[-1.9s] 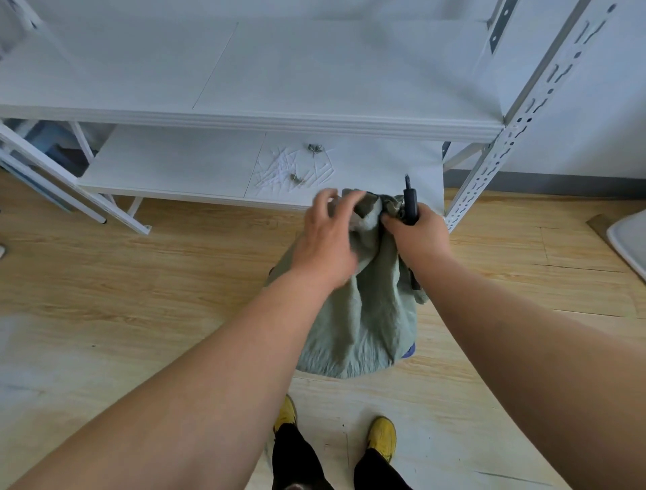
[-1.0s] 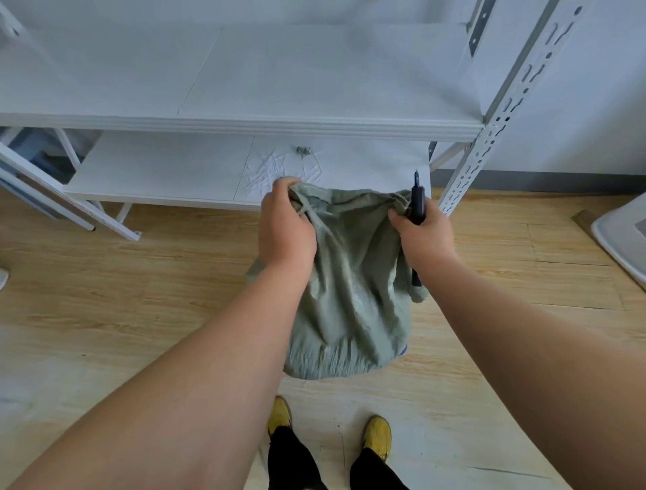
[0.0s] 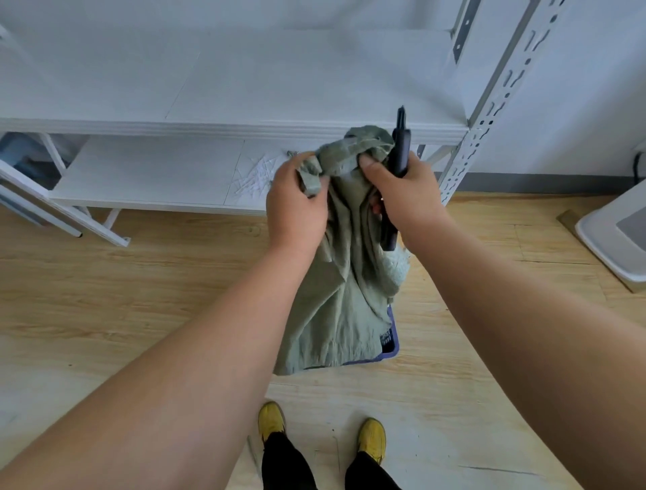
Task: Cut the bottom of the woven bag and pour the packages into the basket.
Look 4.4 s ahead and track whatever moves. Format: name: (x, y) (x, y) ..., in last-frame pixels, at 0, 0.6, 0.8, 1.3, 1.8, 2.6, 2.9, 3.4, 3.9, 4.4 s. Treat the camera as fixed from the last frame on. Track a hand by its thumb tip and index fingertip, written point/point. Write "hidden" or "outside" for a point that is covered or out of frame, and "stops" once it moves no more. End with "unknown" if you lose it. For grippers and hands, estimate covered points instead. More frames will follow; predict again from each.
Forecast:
green woven bag: (343, 263) (330, 284) (322, 278) (322, 259) (312, 271) (312, 251) (296, 214) (290, 213) (294, 231) (285, 196)
black utility knife: (397, 174) (372, 222) (352, 235) (365, 252) (342, 251) (349, 220) (332, 198) (323, 187) (335, 242) (334, 188)
left hand: (319, 175)/(315, 159) (314, 199)/(300, 196) (337, 192)/(326, 198) (364, 271)/(319, 236) (308, 225)/(301, 224) (323, 248)/(298, 224) (309, 223)/(305, 219) (302, 211)/(300, 209) (308, 196)/(301, 201) (304, 216)/(296, 201)
right hand: (362, 159)/(374, 174) (326, 229)/(353, 195) (318, 250)/(337, 223) (324, 232)/(342, 240) (299, 258)/(318, 239) (313, 215)/(329, 215) (293, 189)/(310, 201) (284, 173)/(305, 186) (296, 245)/(317, 233) (312, 194)/(317, 187)

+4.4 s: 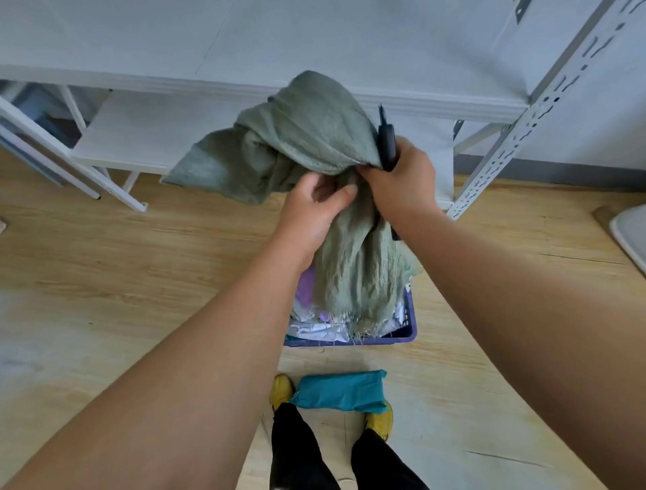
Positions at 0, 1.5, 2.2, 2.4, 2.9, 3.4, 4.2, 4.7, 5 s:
green woven bag: (333, 167) (314, 186) (347, 203) (349, 204) (343, 230) (345, 209) (338, 213) (318, 190) (318, 181)
black utility knife: (389, 162) (378, 185) (394, 182) (395, 169) (395, 203) (400, 184) (379, 172) (372, 173) (368, 194)
left hand: (353, 190)/(345, 173) (351, 218)/(340, 204) (345, 175)/(342, 165) (347, 161)/(341, 157) (328, 171)/(323, 173) (356, 176)/(351, 161) (355, 189)/(331, 166) (327, 200)/(315, 191) (324, 156)/(315, 152)
right hand: (364, 167)/(369, 159) (342, 160)/(356, 168) (362, 180)/(373, 177) (367, 165)/(376, 163) (353, 199)/(378, 188) (372, 176)/(378, 170) (346, 163)/(354, 162) (327, 158)/(349, 152) (330, 199)/(348, 185)

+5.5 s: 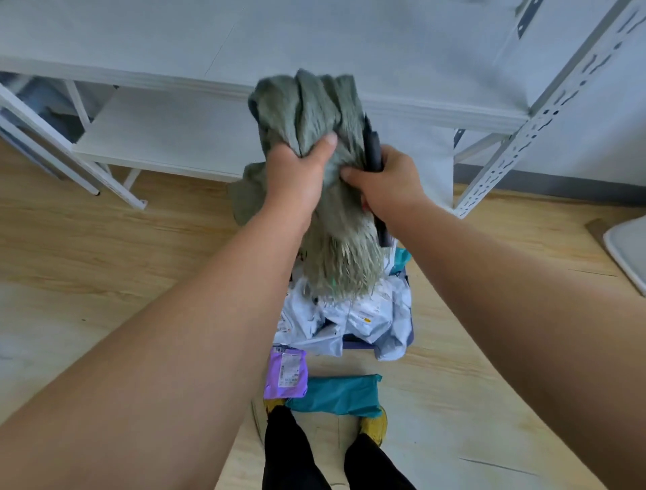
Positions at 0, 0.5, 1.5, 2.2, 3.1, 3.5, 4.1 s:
green woven bag: (328, 182) (326, 155) (305, 163) (304, 155) (302, 130) (310, 133) (276, 69)
black utility knife: (376, 174) (380, 130) (367, 153) (359, 124) (362, 84) (365, 57) outside
left hand: (336, 131)/(319, 133) (329, 97)/(314, 100) (346, 202)/(326, 190) (323, 170)/(307, 173) (307, 148)/(292, 137) (285, 118)/(238, 95) (290, 68)/outside
right hand: (344, 172)/(360, 168) (347, 136)/(363, 131) (335, 148)/(350, 151) (327, 123)/(334, 110) (327, 81)/(333, 62) (327, 44)/(335, 31) outside

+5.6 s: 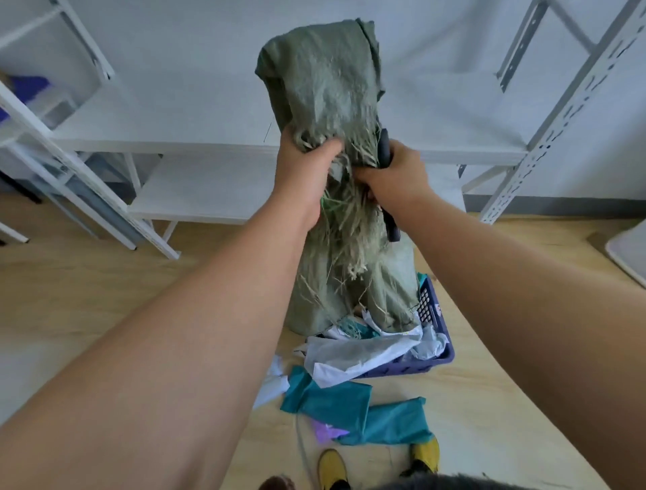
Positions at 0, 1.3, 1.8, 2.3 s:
green woven bag: (341, 182) (359, 143) (322, 181) (312, 203)
black utility knife: (387, 177) (440, 233) (405, 192) (377, 182)
left hand: (345, 139)/(321, 122) (355, 151)/(355, 151) (320, 226)/(310, 229) (338, 224)/(331, 229)
right hand: (352, 168)/(363, 158) (419, 222)/(426, 221) (381, 185)/(386, 175) (352, 187)/(348, 175)

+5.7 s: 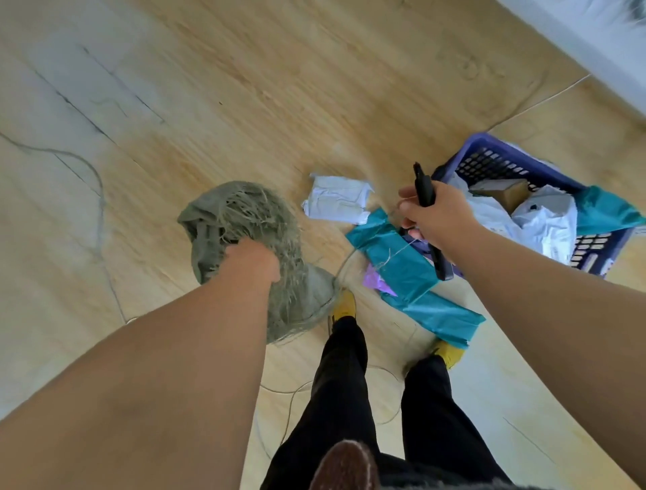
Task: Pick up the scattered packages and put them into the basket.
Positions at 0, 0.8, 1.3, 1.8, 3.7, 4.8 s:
green woven bag: (264, 248) (344, 244) stops
black utility knife: (431, 214) (530, 256) (507, 218) (493, 204) (379, 197) (512, 177)
large crumpled white package: (490, 217) (447, 215) (450, 209) (459, 207) (478, 233) (478, 233)
small white package: (338, 199) (338, 199) (338, 199) (338, 199) (338, 198) (501, 159)
left hand: (265, 265)/(237, 248) (481, 228)/(460, 209) (465, 189)/(469, 181) (445, 160)/(441, 175) (355, 241)/(355, 219) (520, 169)/(537, 143)
right hand: (404, 203)/(402, 196) (512, 266)/(529, 242) (497, 224)/(504, 225) (487, 219)/(490, 216) (380, 208)/(380, 207) (513, 162)/(535, 159)

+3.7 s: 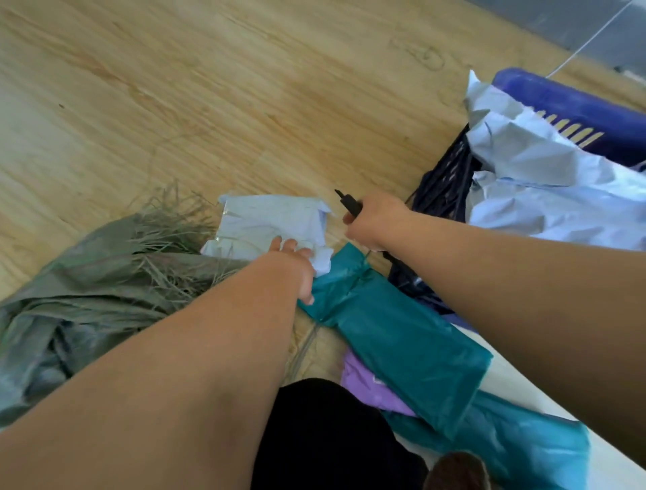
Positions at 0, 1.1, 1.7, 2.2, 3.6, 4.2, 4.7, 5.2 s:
black utility knife: (350, 204) outside outside (557, 246) (413, 122) outside outside outside
small white package: (271, 230) outside outside outside outside outside outside hidden
flat teal package: (404, 338) (404, 338) (404, 338) (404, 338) (358, 14) outside outside outside
left hand: (313, 306)/(309, 267) outside outside (407, 186)/(403, 184) (356, 30)/outside outside outside outside
right hand: (356, 225)/(355, 227) outside outside (518, 218)/(557, 231) (413, 154)/(408, 128) outside outside outside

